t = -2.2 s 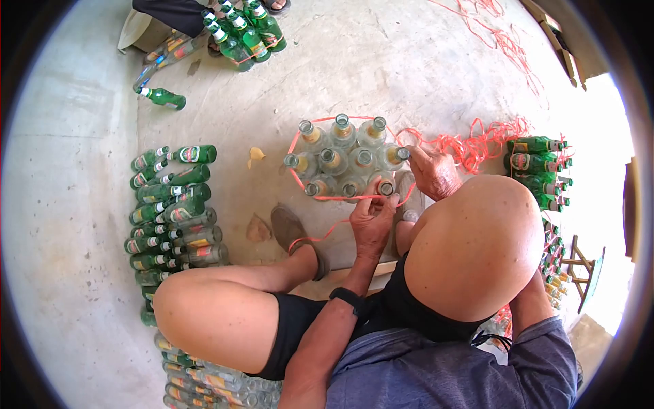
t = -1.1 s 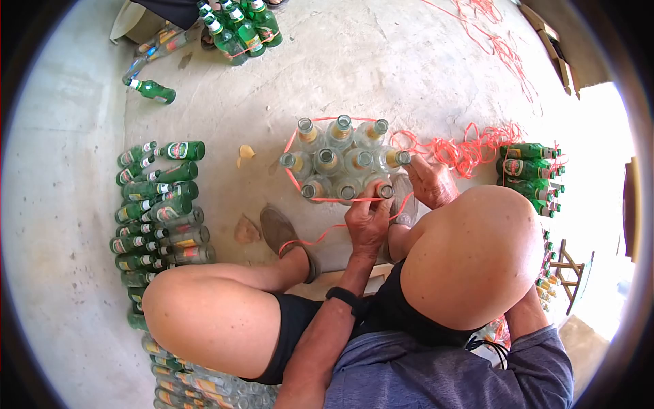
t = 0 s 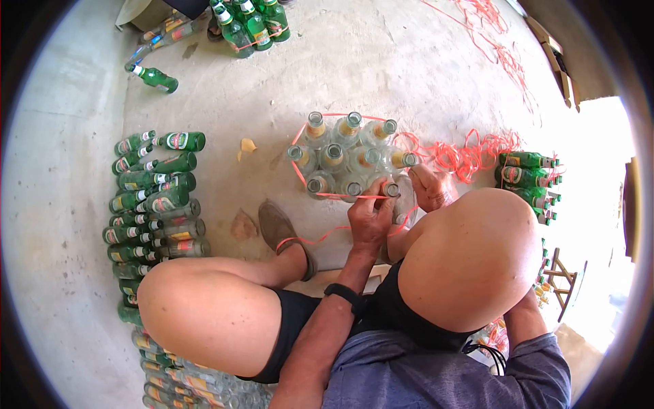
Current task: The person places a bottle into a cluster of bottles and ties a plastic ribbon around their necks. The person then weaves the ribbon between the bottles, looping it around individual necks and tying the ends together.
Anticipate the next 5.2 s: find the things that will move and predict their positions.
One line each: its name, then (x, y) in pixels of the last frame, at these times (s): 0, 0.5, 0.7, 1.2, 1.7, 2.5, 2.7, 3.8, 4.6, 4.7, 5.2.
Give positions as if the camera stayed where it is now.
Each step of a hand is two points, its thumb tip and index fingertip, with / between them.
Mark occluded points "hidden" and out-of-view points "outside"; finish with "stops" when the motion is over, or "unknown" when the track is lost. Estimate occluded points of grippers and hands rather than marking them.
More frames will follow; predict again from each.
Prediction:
left hand: (394, 195)/(386, 180) (396, 194)/(386, 178) (395, 193)/(387, 178) (396, 192)/(386, 177) (394, 190)/(387, 175) (396, 200)/(389, 188) (395, 200)/(388, 181) (396, 192)/(386, 194) (396, 191)/(389, 181) stops
right hand: (415, 176)/(419, 174) (421, 189)/(426, 186) (420, 191)/(424, 186) (425, 197)/(423, 190) (419, 208)/(418, 202) (400, 207)/(403, 206) (400, 204)/(400, 202) (384, 183)/(391, 177) (391, 172)/(400, 168) (393, 172)/(401, 168) (407, 176)/(409, 172)

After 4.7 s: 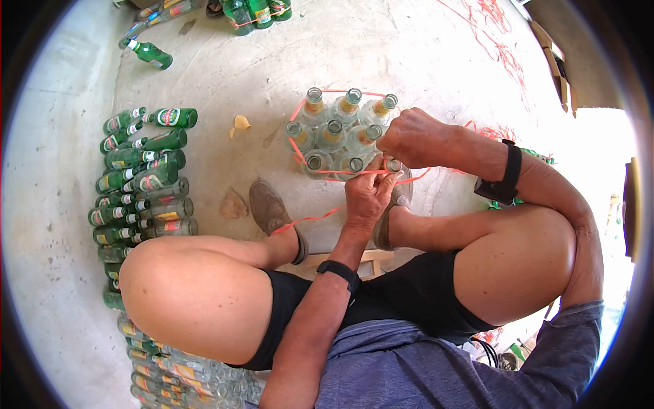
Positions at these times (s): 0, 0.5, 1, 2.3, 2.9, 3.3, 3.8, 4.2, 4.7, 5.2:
left hand: (396, 172)/(389, 161) (398, 171)/(390, 161) (398, 172)/(390, 158) (398, 172)/(391, 160) (394, 181)/(387, 178) (396, 185)/(393, 183) (380, 176)/(378, 174) (376, 177)/(375, 177) (365, 176)/(362, 179) (361, 176)/(371, 186)
right hand: (393, 152)/(403, 149) (408, 157)/(411, 153) (414, 167)/(418, 165) (412, 178)/(415, 178) (402, 207)/(397, 208) (405, 215)/(400, 216) (419, 177)/(415, 175) (396, 157)/(387, 160) (383, 165)/(380, 173) (386, 168)/(381, 175)

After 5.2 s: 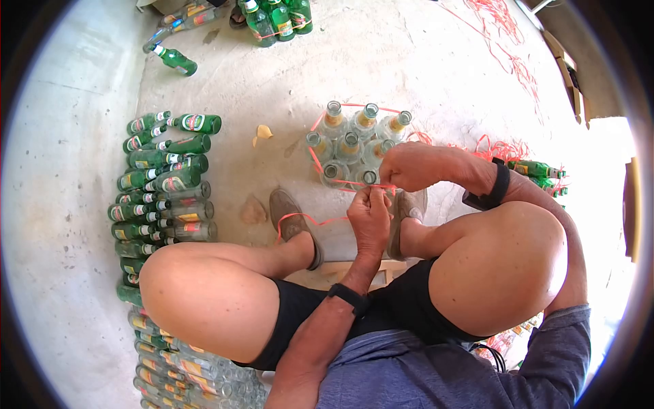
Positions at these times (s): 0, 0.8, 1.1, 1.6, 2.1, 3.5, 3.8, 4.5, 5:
right hand: (400, 180)/(395, 186) (387, 184)/(383, 177) (393, 180)/(383, 183) (404, 182)/(401, 180) (400, 172)/(405, 169) (389, 136)/(389, 135) stops

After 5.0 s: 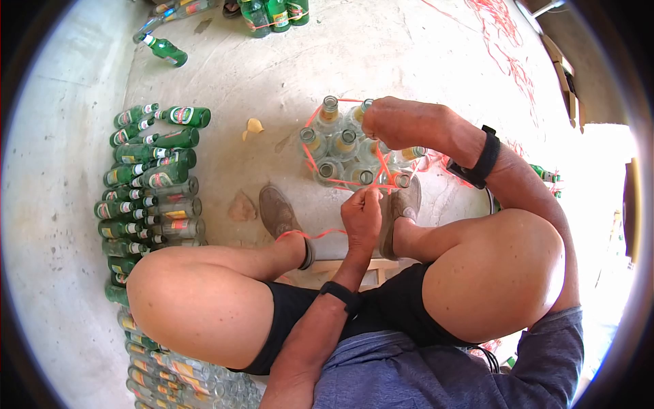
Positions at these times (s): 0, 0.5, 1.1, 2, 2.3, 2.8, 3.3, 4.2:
red plastic ribbon: (376, 186) (371, 189) (370, 192) (375, 191) (385, 184) (387, 176) (381, 174) (377, 176)
left hand: (371, 190)/(378, 195) (365, 195)/(369, 204) (361, 203)/(365, 212) (367, 209)/(363, 220) (379, 192)/(373, 204) (379, 166)/(370, 173) (363, 158)/(355, 163) (354, 163)/(346, 169)
right hand: (384, 135)/(387, 136) (395, 191)/(375, 148) (402, 186)/(377, 157) (404, 189)/(384, 161) (402, 189)/(385, 160) (400, 185)/(389, 154) stops

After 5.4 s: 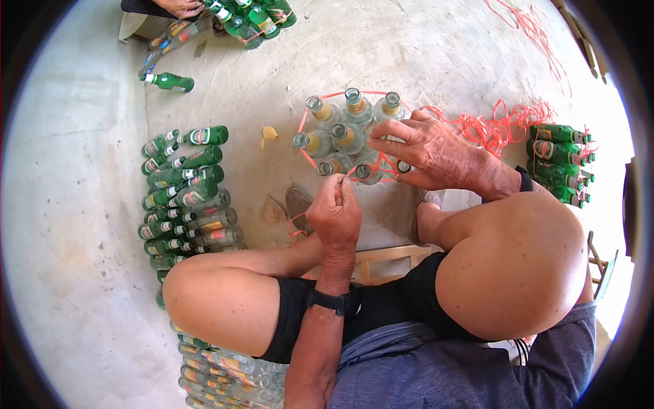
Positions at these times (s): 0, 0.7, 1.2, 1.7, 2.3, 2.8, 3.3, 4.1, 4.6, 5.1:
red plastic ribbon: (364, 172) (360, 172) (357, 174) (353, 177) (356, 179) (355, 177) (349, 175) stops
left hand: (346, 179)/(342, 176) (346, 183)/(349, 168) (349, 180)/(348, 171) (346, 184)/(345, 182) (353, 190)/(351, 188) (353, 182)/(355, 179) (352, 174)/(352, 176) (344, 168)/(351, 187) (348, 169)/(351, 183) (352, 169)/(357, 177)
right hand: (404, 171)/(378, 147) (402, 171)/(375, 170) (399, 177)/(377, 172) (400, 171)/(379, 168) (403, 170)/(384, 159) (402, 176)/(385, 160) (364, 165)/(358, 167) (360, 160)/(359, 161) (361, 164)/(364, 160) (358, 163)/(364, 154)

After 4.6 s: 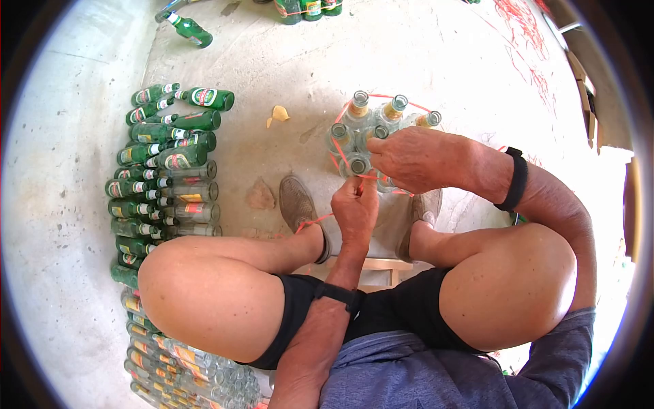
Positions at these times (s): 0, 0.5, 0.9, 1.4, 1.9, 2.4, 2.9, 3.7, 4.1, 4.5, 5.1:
red plastic ribbon: (370, 177) (375, 177) (384, 175) (385, 175) (386, 174) (385, 175) (384, 176) (378, 175) stops
left hand: (374, 172)/(369, 187) (378, 173)/(378, 183) (378, 173)/(380, 186) (377, 177)/(376, 189) (379, 177)/(377, 190) (364, 179)/(364, 186) (354, 179)/(354, 187) (345, 179)/(344, 184) (355, 171)/(354, 177) (359, 161)/(357, 168) (366, 155)/(364, 163)
right hand: (397, 171)/(399, 168) (397, 169)/(404, 163) (403, 156)/(413, 153) (425, 152)/(428, 148) (425, 136)/(427, 136) (421, 135)/(420, 136) (417, 157)/(418, 149) (410, 172)/(407, 146) (413, 170)/(405, 151) (414, 172)/(407, 148) (398, 190)/(405, 176)

